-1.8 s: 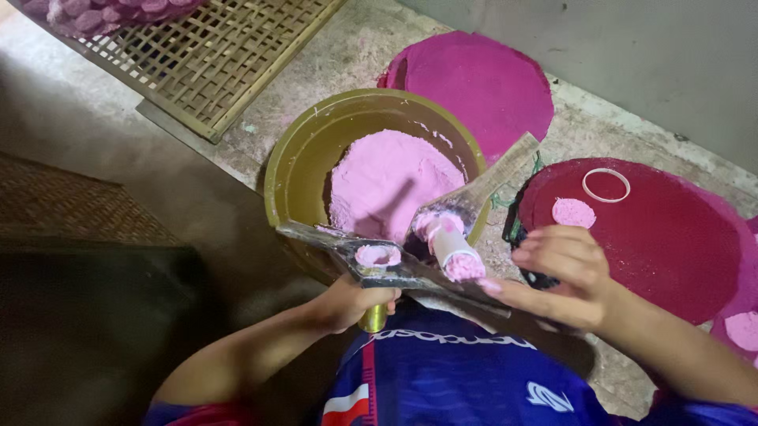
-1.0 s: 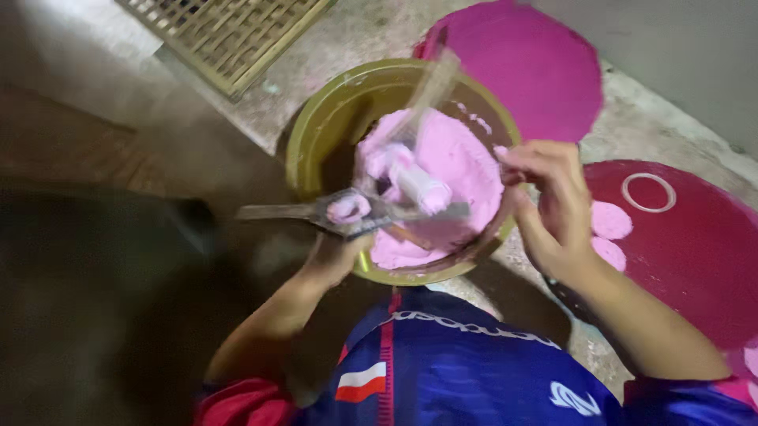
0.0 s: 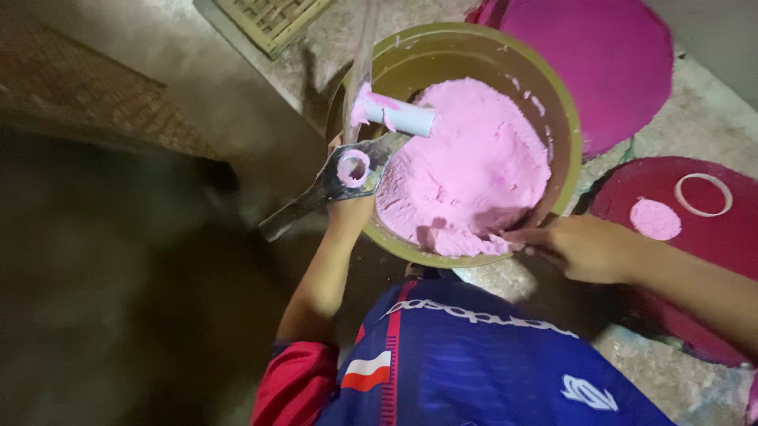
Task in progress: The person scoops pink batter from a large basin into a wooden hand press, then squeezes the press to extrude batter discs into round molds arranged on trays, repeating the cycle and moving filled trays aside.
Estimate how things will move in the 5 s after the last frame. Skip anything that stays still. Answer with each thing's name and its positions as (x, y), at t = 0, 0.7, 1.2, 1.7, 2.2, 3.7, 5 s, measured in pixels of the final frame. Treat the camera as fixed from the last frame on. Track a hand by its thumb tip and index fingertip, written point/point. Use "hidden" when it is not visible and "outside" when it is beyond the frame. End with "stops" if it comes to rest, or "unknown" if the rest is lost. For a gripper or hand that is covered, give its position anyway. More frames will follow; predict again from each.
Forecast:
wooden hand press with brass barrel: (354, 149) (430, 189) (430, 177) (430, 177) (428, 162) (393, 99) (599, 338)
thin flat spatula: (516, 246) (470, 208) (466, 190) (472, 187) (458, 171) (460, 140) (494, 203)
left hand: (382, 159)/(361, 140) (446, 188)/(450, 172) (446, 184)/(454, 166) (451, 184)/(451, 145) (454, 171)/(443, 123) (416, 117)/(395, 91) (574, 343)/(600, 318)
right hand: (545, 258)/(510, 239) (506, 225)/(489, 196) (506, 216)/(504, 199) (506, 210)/(500, 197) (491, 185)/(484, 165) (484, 171)/(477, 134) (676, 413)/(684, 396)

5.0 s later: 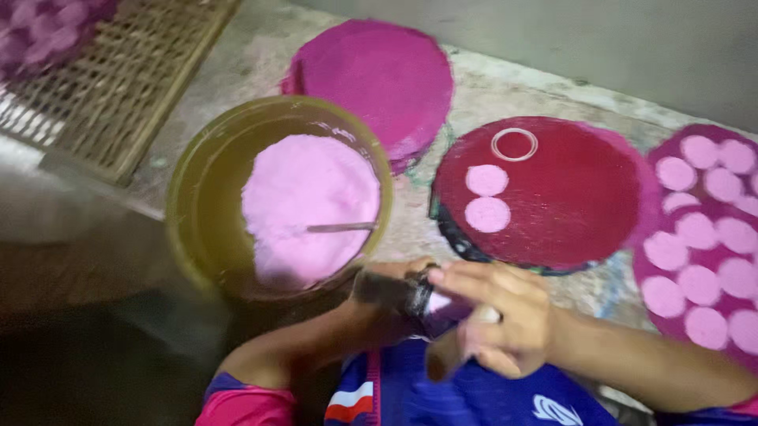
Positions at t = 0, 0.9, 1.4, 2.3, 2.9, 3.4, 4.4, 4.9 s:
wooden hand press with brass barrel: (429, 305) (652, 230) (698, 264) (743, 301) (701, 282) (668, 270) (544, 199) (553, 199)
white ring mold: (514, 144) (514, 144) (514, 144) (514, 144) (508, 217) (517, 218) (522, 214) (522, 214)
round tray with red mesh mats: (542, 193) (524, 197) (541, 209) (558, 201) (571, 195) stops
left hand: (439, 316)/(447, 285) (445, 166)/(437, 159) (460, 219)/(454, 204) (494, 257)/(480, 233) (510, 238)/(511, 237) (517, 243)/(519, 230) (471, 136)/(479, 134) (488, 136)/(495, 137)
right hand: (471, 342)/(460, 326) (606, 282)/(606, 253) (637, 307)/(650, 274) (665, 332)/(688, 302) (635, 320)/(653, 284) (613, 312)/(618, 280) (579, 219)/(572, 260) (581, 218)/(585, 244)

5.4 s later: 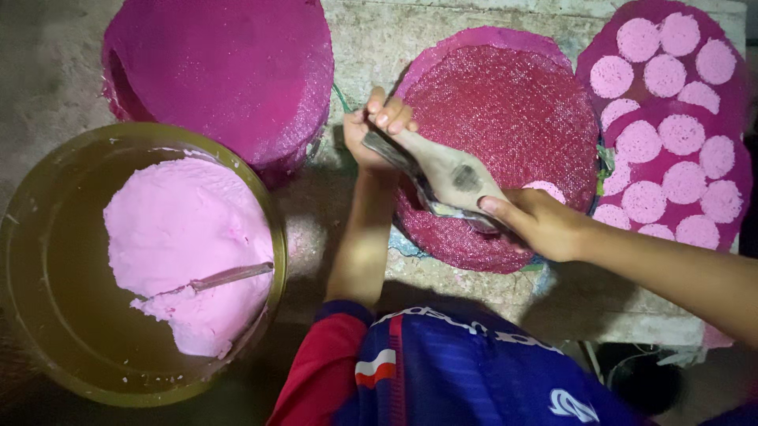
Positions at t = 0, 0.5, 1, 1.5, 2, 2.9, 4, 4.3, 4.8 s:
wooden hand press with brass barrel: (454, 178) (467, 162) (515, 168) (603, 174) (544, 163) (444, 125) (441, 108) (429, 117) (561, 130)
white ring mold: (441, 194) (441, 194) (443, 191) (432, 146) (425, 146) stops
left hand: (363, 113)/(372, 114) (369, 98)/(382, 99) (441, 202)/(441, 146) (431, 183)/(411, 110) (434, 149)/(394, 93) (339, 76)/(362, 92) (335, 50)/(357, 65) (320, 70)/(354, 62) (409, 164)/(417, 132)
right hand: (486, 198)/(487, 225) (497, 186)/(507, 206) (564, 236)/(520, 192) (632, 249)/(579, 221) (583, 217)/(540, 193) (469, 137)/(494, 150) (468, 118)/(493, 126) (462, 132)/(464, 132) (601, 180)/(553, 181)

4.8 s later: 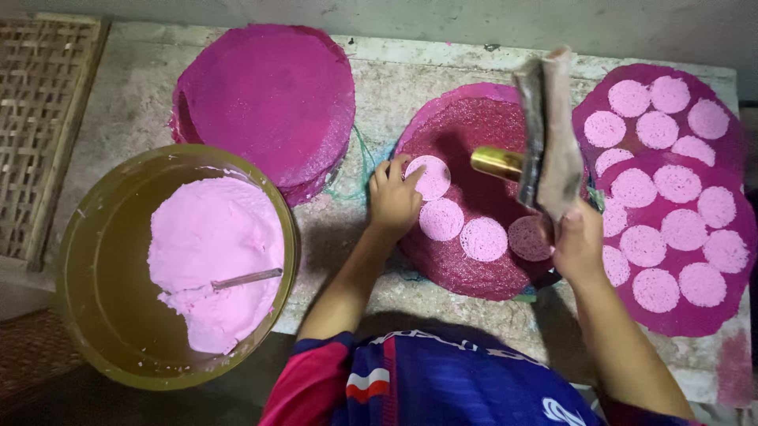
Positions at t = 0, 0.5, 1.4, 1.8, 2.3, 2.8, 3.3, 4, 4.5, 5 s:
wooden hand press with brass barrel: (545, 168) (596, 198) (615, 210) (492, 259) outside (246, 330) (204, 309) (116, 326) (114, 321) (176, 314)
thin flat spatula: (246, 278) (246, 278) (246, 278) (246, 278) (246, 278) (246, 278) (234, 273) (218, 266) (295, 290) (230, 254)
white ring mold: (428, 178) (427, 177) (436, 155) (455, 137) stops
left hand: (414, 195)/(422, 168) (416, 199)/(422, 172) (453, 176)/(425, 114) (491, 287)/(512, 257) outside/(366, 401) (243, 363)/(261, 351) (220, 350)/(219, 342) (153, 317)/(134, 313) (148, 315)/(127, 314) (207, 307)/(170, 275)
right hand: (578, 212)/(543, 215) (620, 247)/(572, 232) (632, 263)/(582, 240) (547, 315)/(570, 290) outside/(444, 413) (294, 249)/(272, 252) (242, 320)/(170, 351) (230, 277)/(221, 265) (306, 293)/(287, 291) (226, 268)/(230, 255)

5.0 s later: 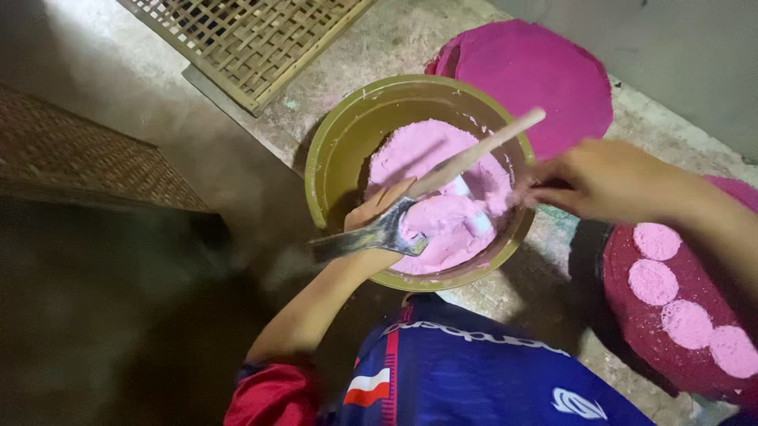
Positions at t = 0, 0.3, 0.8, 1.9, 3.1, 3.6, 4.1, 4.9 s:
wooden hand press with brass barrel: (397, 219) (407, 225) (400, 219) (381, 195) (300, 135) (472, 262) (667, 354) outside
thin flat spatula: (512, 199) (439, 233) (432, 232) (409, 206) (402, 215) (391, 231) (380, 246) (380, 246)
round tray with red mesh mats: (693, 290) (693, 290) (693, 290) (693, 290) (693, 290) (693, 290) (693, 290) (668, 275)
left hand: (426, 229)/(415, 185) (432, 241)/(427, 209) (422, 226)/(416, 204) (393, 203)/(386, 165) (336, 168)/(335, 166) (493, 292)/(484, 262) (626, 360)/(653, 338) (590, 212)/(600, 205)
right hand: (518, 208)/(505, 200) (465, 247)/(455, 230) (460, 244)/(456, 228) (435, 220)/(429, 207) (417, 219)/(404, 198) (604, 300)/(599, 244) (697, 422)/outside outside/(741, 411)

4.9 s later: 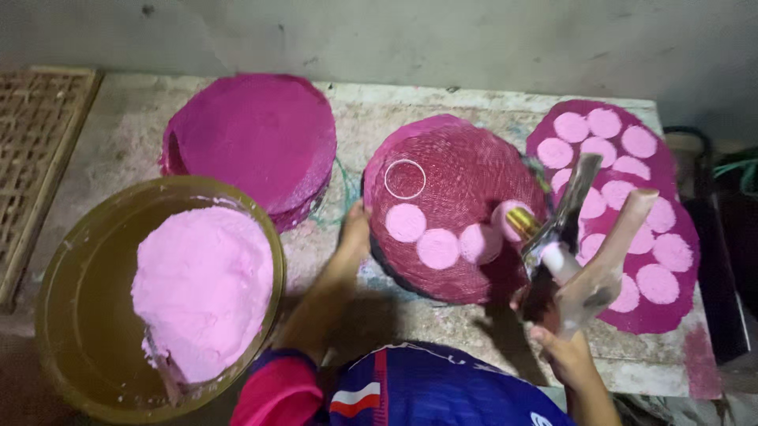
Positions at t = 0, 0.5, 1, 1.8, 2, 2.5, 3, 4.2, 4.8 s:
wooden hand press with brass barrel: (568, 272) (523, 253) (515, 258) (435, 223) (411, 215) (422, 208) (415, 221) (512, 212) (531, 234)
white ring mold: (405, 179) (405, 179) (402, 238) stops
round tray with red mesh mats: (456, 208) (433, 209) (439, 207) stops
left hand: (373, 198)/(378, 186) (389, 267)/(368, 212) (401, 266)/(389, 210) (347, 184)/(352, 171) (326, 178)/(331, 174) (348, 165)/(354, 167) (341, 174)/(347, 173) (390, 248)/(407, 221) (401, 265)/(398, 206)
right hand: (536, 334)/(531, 293) (503, 319)/(498, 268) (507, 325)/(499, 280) (475, 232)/(482, 268) (445, 227)/(462, 267) (448, 223)/(461, 234) (441, 232)/(458, 267) (548, 259)/(504, 240) (562, 259)/(501, 274)

